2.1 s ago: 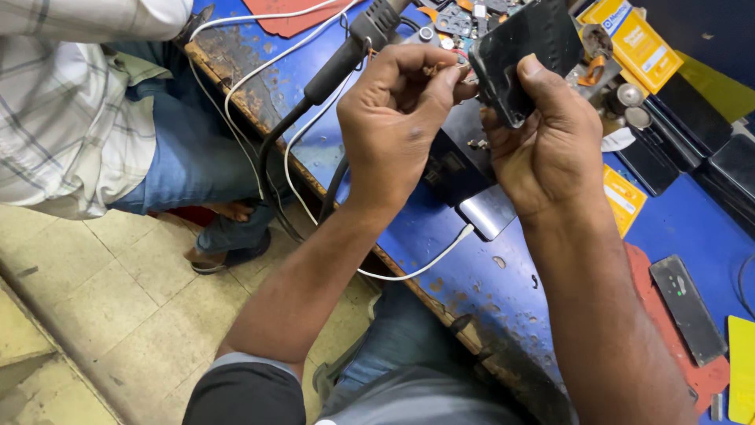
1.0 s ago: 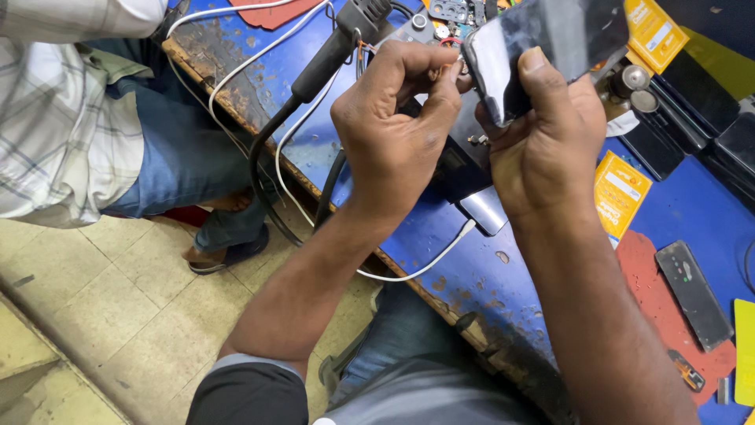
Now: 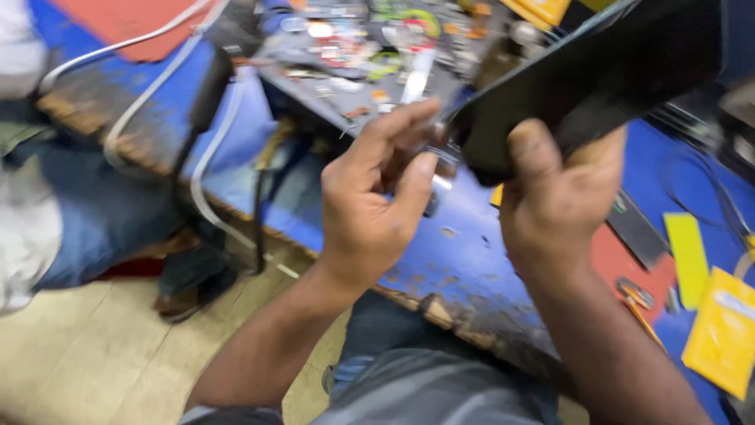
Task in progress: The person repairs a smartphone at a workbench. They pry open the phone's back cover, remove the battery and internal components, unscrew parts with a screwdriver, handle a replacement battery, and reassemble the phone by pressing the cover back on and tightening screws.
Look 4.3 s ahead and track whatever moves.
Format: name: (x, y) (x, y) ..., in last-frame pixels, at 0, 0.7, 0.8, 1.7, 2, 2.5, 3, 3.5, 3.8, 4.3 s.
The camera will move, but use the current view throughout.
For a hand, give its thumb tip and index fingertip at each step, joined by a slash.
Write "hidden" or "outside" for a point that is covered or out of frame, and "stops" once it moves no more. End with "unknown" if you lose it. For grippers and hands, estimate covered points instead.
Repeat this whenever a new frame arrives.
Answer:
opened smartphone body: (584, 89) (630, 373) (651, 393) (721, 353) (729, 348) (566, 323) (557, 302) (552, 307) (544, 308) (539, 308)
gold precision screwdriver: (641, 319) (641, 319) (641, 319) (641, 319) (641, 319) (641, 319) (641, 319) (647, 342) (679, 370) (640, 418)
copper-backed display panel: (584, 89) (628, 377) (650, 396) (721, 353) (729, 348) hidden hidden hidden hidden hidden
small SIM tray: hidden hidden hidden (615, 313) (619, 281) (626, 223) stops
left hand: (429, 161)/(428, 113) (547, 306)/(556, 299) (564, 323)/(572, 318) (604, 312)/(603, 314) (593, 224)/(593, 220) (573, 170)/(579, 173) (537, 308)/(553, 294) (571, 348)/(597, 326) (557, 357)/(581, 325) (546, 360)/(572, 323)
right hand: (517, 136)/(553, 95) (573, 344)/(583, 340) (593, 364)/(606, 359) (674, 350)/(725, 348) (683, 345)/(730, 339) (589, 356)/(599, 334) (568, 356)/(573, 327) (631, 356)/(650, 332) (642, 368)/(651, 369) (584, 400)/(602, 392)

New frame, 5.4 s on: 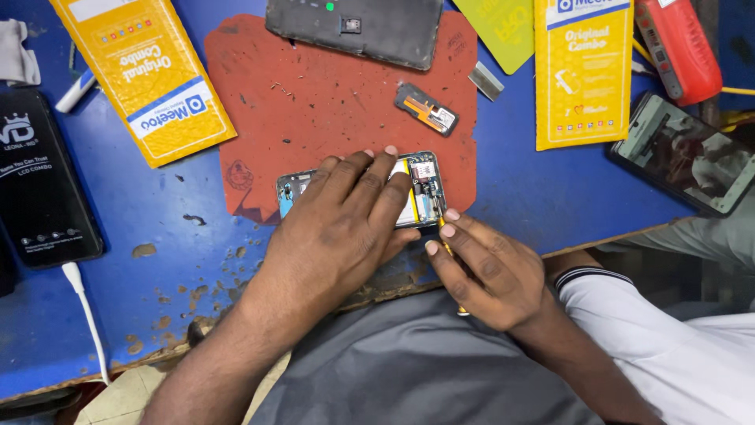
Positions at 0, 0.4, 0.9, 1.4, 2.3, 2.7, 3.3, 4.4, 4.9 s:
gold precision screwdriver: (449, 254) (448, 252) (459, 252) (501, 216) (512, 212) (514, 211) (514, 198) (506, 160) (505, 160)
left hand: (413, 238)/(399, 169) (415, 237)/(399, 171) (412, 239)/(402, 178) (431, 227)/(425, 167) (427, 201)/(435, 153) (380, 161)/(390, 135) (369, 188)/(379, 156) (405, 254)/(397, 165) (404, 252)/(396, 165)
right hand: (442, 247)/(434, 244) (442, 259)/(432, 245) (448, 245)/(440, 239) (487, 195)/(485, 198) (484, 197)/(491, 197) (484, 198)/(492, 194) (492, 197)/(499, 183) (493, 169)/(509, 156) (490, 168)/(507, 156)

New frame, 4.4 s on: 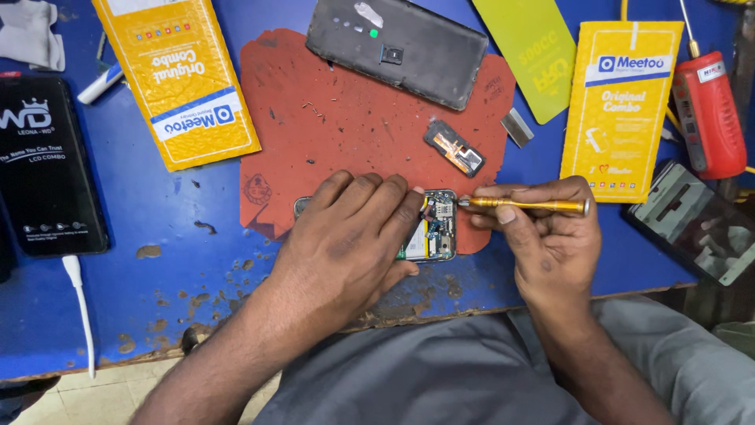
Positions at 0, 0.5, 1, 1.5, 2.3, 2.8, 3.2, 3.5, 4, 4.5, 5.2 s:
opened smartphone body: (376, 227) (375, 225) (375, 225) (370, 222) (370, 210) (372, 211) (374, 214) stops
gold precision screwdriver: (524, 204) (522, 204) (519, 199) (501, 197) (539, 192) (499, 180) (506, 189) (519, 202) (463, 222) (467, 217) (461, 222)
left hand: (409, 280)/(414, 192) (408, 278)/(413, 191) (405, 277)/(413, 188) (401, 269)/(412, 172) (390, 222)/(408, 159) (391, 220)/(403, 159) (392, 222)/(405, 162) (394, 224)/(407, 164) (397, 224)/(408, 165) stops
right hand: (506, 206)/(525, 196) (503, 204)/(522, 195) (502, 200)/(521, 189) (480, 199)/(504, 189) (521, 189)/(548, 183) (480, 182)/(500, 169) (483, 190)/(506, 177) (496, 200)/(526, 190) (463, 208)/(446, 184) (464, 207)/(448, 184) (469, 214)/(445, 182)

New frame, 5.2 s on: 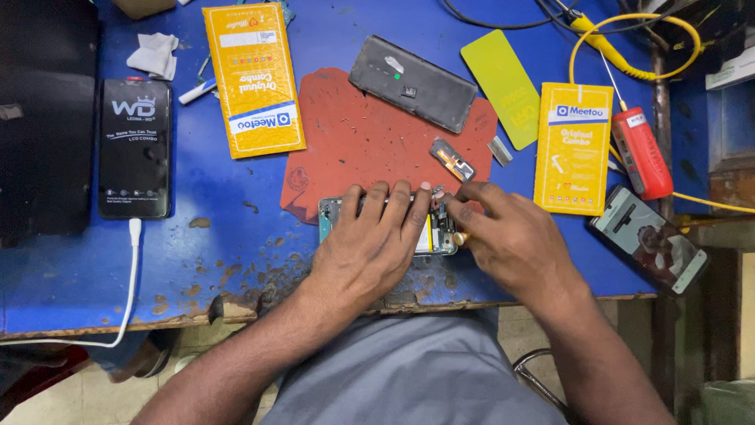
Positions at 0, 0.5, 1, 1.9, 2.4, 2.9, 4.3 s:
opened smartphone body: (387, 226) (385, 208) (376, 182) (388, 213) (396, 235) (311, 215) (252, 207)
gold precision screwdriver: (458, 236) (510, 233) (516, 206) (514, 202) (508, 226) (549, 191) (511, 203)
copper-backed display panel: hidden hidden (423, 226) (445, 219) (453, 226) (433, 225) (346, 208)
left hand: (407, 234)/(418, 184) (383, 217)/(406, 160) (379, 210)/(389, 180) (393, 238)/(404, 167) (404, 266)/(409, 176) (272, 186)/(343, 142) (164, 200)/(260, 141)
right hand: (465, 231)/(445, 199) (469, 219)/(473, 182) (453, 193)/(456, 170) (456, 192)/(460, 180) (455, 217)/(463, 214) (503, 191)/(506, 185) (472, 197)/(472, 177)

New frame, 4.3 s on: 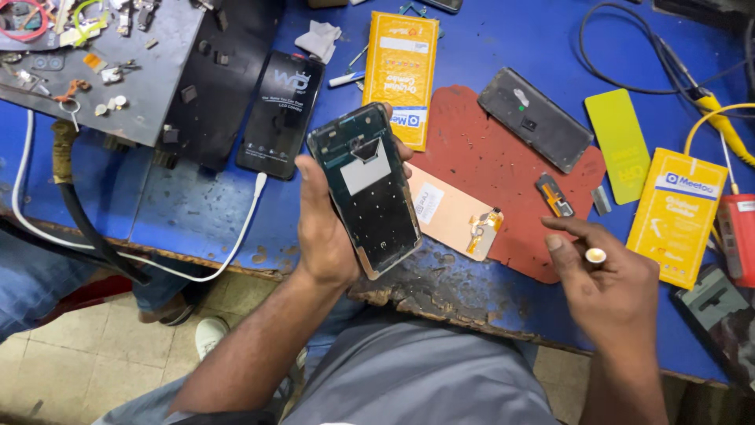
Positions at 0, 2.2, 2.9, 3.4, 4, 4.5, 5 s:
opened smartphone body: (365, 189) hidden (559, 221) (612, 257) (542, 283) (533, 274) (471, 281)
gold precision screwdriver: (591, 251) hidden hidden hidden hidden hidden (584, 235)
left hand: (300, 162)/(385, 133) outside (360, 243)/(369, 229) (377, 251)/(388, 233) (377, 251)/(383, 237) (386, 243)/(389, 226) (367, 229)/(369, 218)
right hand: (552, 236)/(555, 218) (591, 189)/(625, 138) (541, 267)/(586, 223) (670, 294)/(583, 238) (607, 313)/(524, 267) (595, 306)/(514, 254) (486, 310)/(486, 287)

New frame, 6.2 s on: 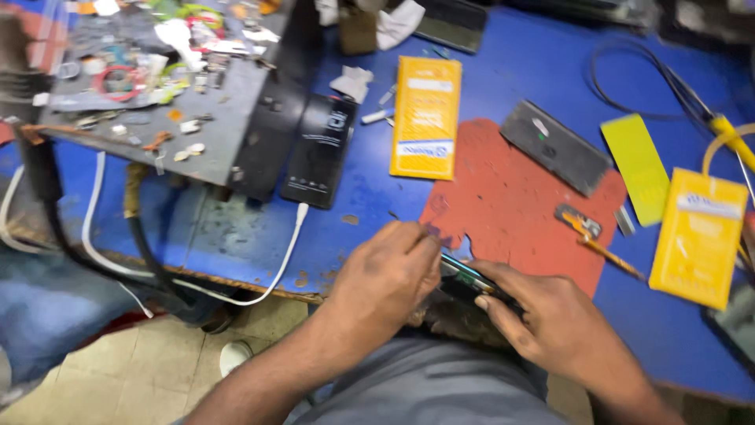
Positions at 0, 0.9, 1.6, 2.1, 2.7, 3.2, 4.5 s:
opened smartphone body: (466, 283) (532, 281) (546, 292) (521, 285) (521, 287) (533, 261) (490, 220)
left hand: (438, 268)/(435, 254) (499, 266)/(502, 252) (518, 265)/(516, 258) (491, 263)/(492, 251) (413, 180)/(420, 153) (414, 208)/(441, 196) (481, 250)/(483, 228)
right hand: (483, 303)/(470, 263) (538, 291)/(537, 258) (549, 310)/(544, 279) (529, 305)/(525, 274) (540, 303)/(534, 271) (564, 284)/(551, 242) (578, 263)/(593, 236)

